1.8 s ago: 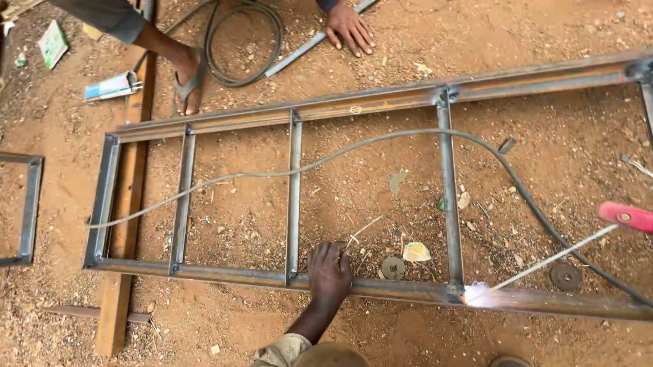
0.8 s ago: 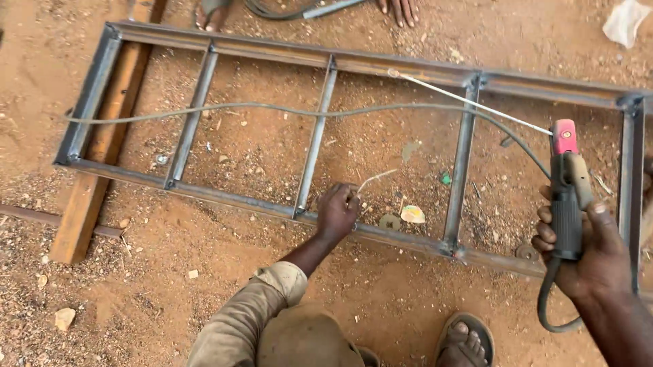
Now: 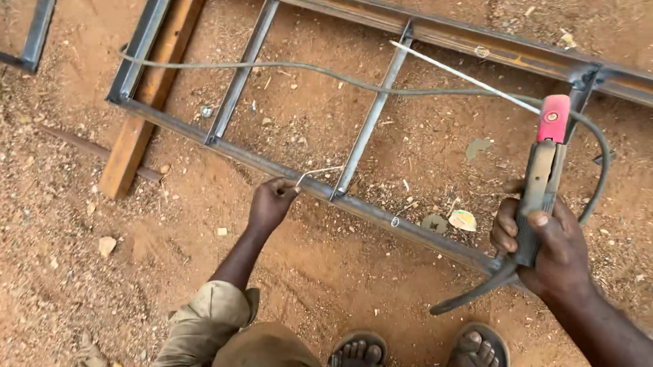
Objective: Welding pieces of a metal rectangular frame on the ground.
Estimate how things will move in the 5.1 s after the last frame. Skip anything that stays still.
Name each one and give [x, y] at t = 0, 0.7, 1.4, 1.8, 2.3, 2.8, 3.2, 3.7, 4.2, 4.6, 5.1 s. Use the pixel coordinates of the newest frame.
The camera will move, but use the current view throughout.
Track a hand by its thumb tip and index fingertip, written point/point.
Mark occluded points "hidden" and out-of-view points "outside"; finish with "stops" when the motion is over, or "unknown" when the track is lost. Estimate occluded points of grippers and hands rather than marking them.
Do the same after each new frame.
red-tipped welding electrode holder with rod: [543, 175] [506, 106] [447, 131] [449, 133] [450, 131] [456, 126] [458, 132] [455, 131] [455, 126] [456, 125] [461, 124]
thin bent welding rod: [314, 171] [326, 126] [329, 118] stops
left hand: [300, 186]/[298, 183] [311, 146]/[312, 143] [315, 143]/[313, 140] [316, 141]/[314, 137] [318, 144]/[316, 137] [315, 142]/[313, 138] [312, 142]/[311, 137] [316, 141]/[315, 137] stops
right hand: [531, 207]/[506, 186] [470, 148]/[485, 141] [438, 171]/[468, 145] [444, 169]/[472, 136] [450, 164]/[474, 135] [452, 165]/[478, 133] [453, 168]/[483, 132] [452, 169]/[480, 137] [455, 161]/[482, 134] [459, 160]/[480, 125] [467, 157]/[486, 127]

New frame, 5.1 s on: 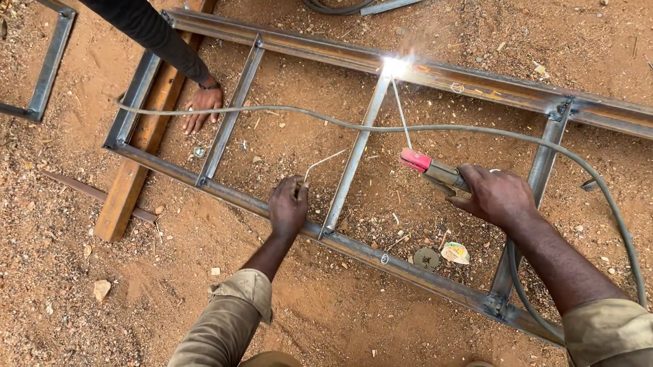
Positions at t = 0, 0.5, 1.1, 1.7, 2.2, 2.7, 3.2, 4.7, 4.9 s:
red-tipped welding electrode holder with rod: [441, 172] [444, 177] [441, 174] [533, 169] [506, 135] [493, 134] [497, 149] [478, 152] [430, 127]
thin bent welding rod: [319, 162] [320, 162] [320, 163] [326, 165] [323, 169] [336, 169] [340, 176] [329, 187] [325, 177]
left hand: [305, 185]/[302, 181] [305, 188]/[302, 183] [304, 187]/[303, 183] [313, 187]/[310, 182] [313, 194]/[310, 190] [323, 190]/[322, 188] [328, 195]/[325, 191] [318, 206]/[319, 203] [316, 200]/[315, 198]
right hand: [449, 204]/[464, 176] [448, 211]/[465, 178] [447, 206]/[462, 174] [504, 225]/[538, 185] [514, 177]/[508, 177] [472, 167]/[481, 160] [475, 183]/[481, 178] [447, 190]/[476, 179] [418, 178]/[459, 129]

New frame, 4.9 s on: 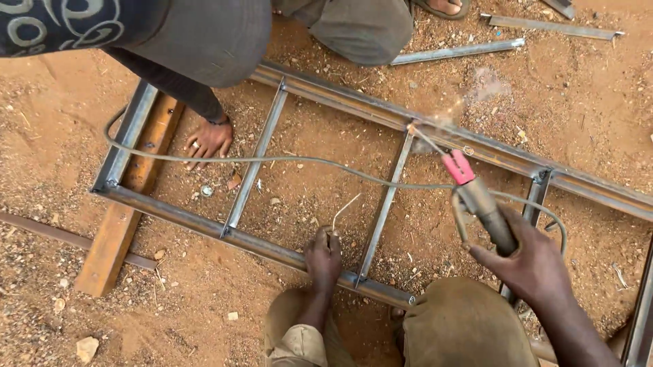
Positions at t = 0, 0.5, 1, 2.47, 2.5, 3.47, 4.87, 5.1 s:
red-tipped welding electrode holder with rod: [477, 200] [374, 181] [367, 175] [354, 153] [354, 154] [570, 274] [551, 223] [537, 196]
thin bent welding rod: [342, 209] [326, 160] [331, 129] [340, 129] [340, 130] [424, 146] [431, 133] [427, 134]
left hand: [336, 234]/[331, 228] [319, 186]/[322, 185] [322, 146]/[322, 147] [325, 161]/[330, 158] [325, 160]/[330, 158] [437, 173]/[436, 170] [446, 151]/[443, 146] [442, 150]/[438, 146]
right hand: [470, 249]/[501, 204] [390, 224]/[397, 189] [362, 218]/[372, 197] [341, 185]/[338, 185] [341, 185]/[338, 186] [577, 286]/[568, 293] [571, 260]/[561, 235] [532, 234]/[550, 193]

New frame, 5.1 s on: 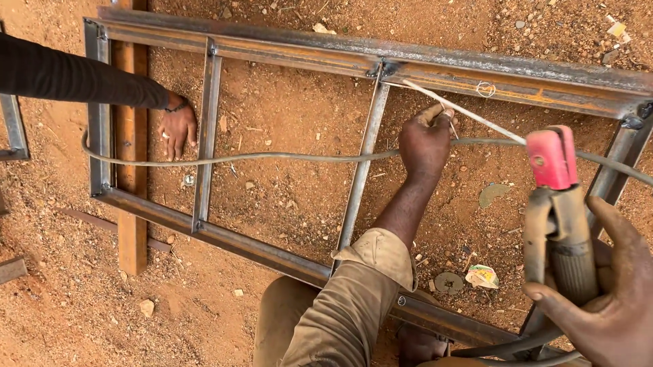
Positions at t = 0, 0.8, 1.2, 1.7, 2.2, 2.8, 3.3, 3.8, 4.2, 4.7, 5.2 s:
red-tipped welding electrode holder with rod: [561, 216] [499, 198] [498, 200] [493, 199] [487, 199] [483, 202] [487, 201] [484, 202] [479, 203] stops
left hand: [445, 115]/[443, 107] [443, 113]/[445, 106] [448, 109]/[446, 104] [448, 110]/[443, 105] [447, 110]/[446, 104] [447, 109]/[447, 103] [450, 110]/[449, 104] [454, 113]/[450, 109] stops
right hand: [533, 282]/[591, 209] [475, 261]/[532, 187] [468, 265]/[529, 189] [460, 265]/[519, 187] [456, 265]/[513, 187] [451, 267]/[511, 190] [456, 266]/[517, 192] [452, 264]/[514, 191] [449, 264]/[507, 192] stops

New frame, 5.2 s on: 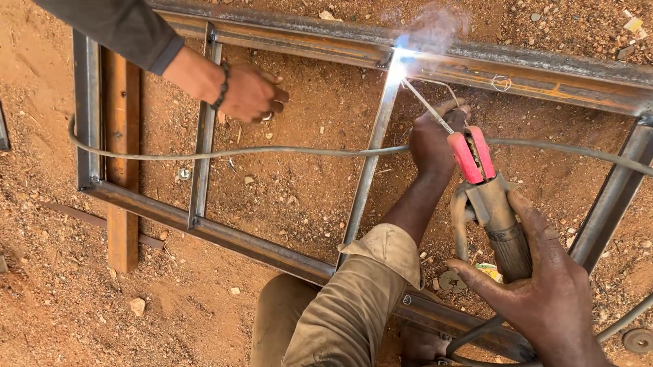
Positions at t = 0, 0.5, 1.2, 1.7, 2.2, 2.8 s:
red-tipped welding electrode holder with rod: [489, 205] [491, 204] [513, 213] [487, 207] [485, 207] [547, 236]
thin bent welding rod: [439, 84] [441, 84] [450, 92] [441, 84] [444, 83] [369, 122]
left hand: [466, 110]/[458, 102] [467, 110]/[460, 103] [464, 111]/[460, 104] [467, 112]/[462, 103] [468, 110]/[460, 102] [374, 151]/[381, 145]
right hand: [458, 266]/[519, 195] [456, 264]/[520, 195] [465, 271]/[541, 206] [457, 268]/[521, 202] [455, 268]/[516, 199] [497, 281]/[575, 232]

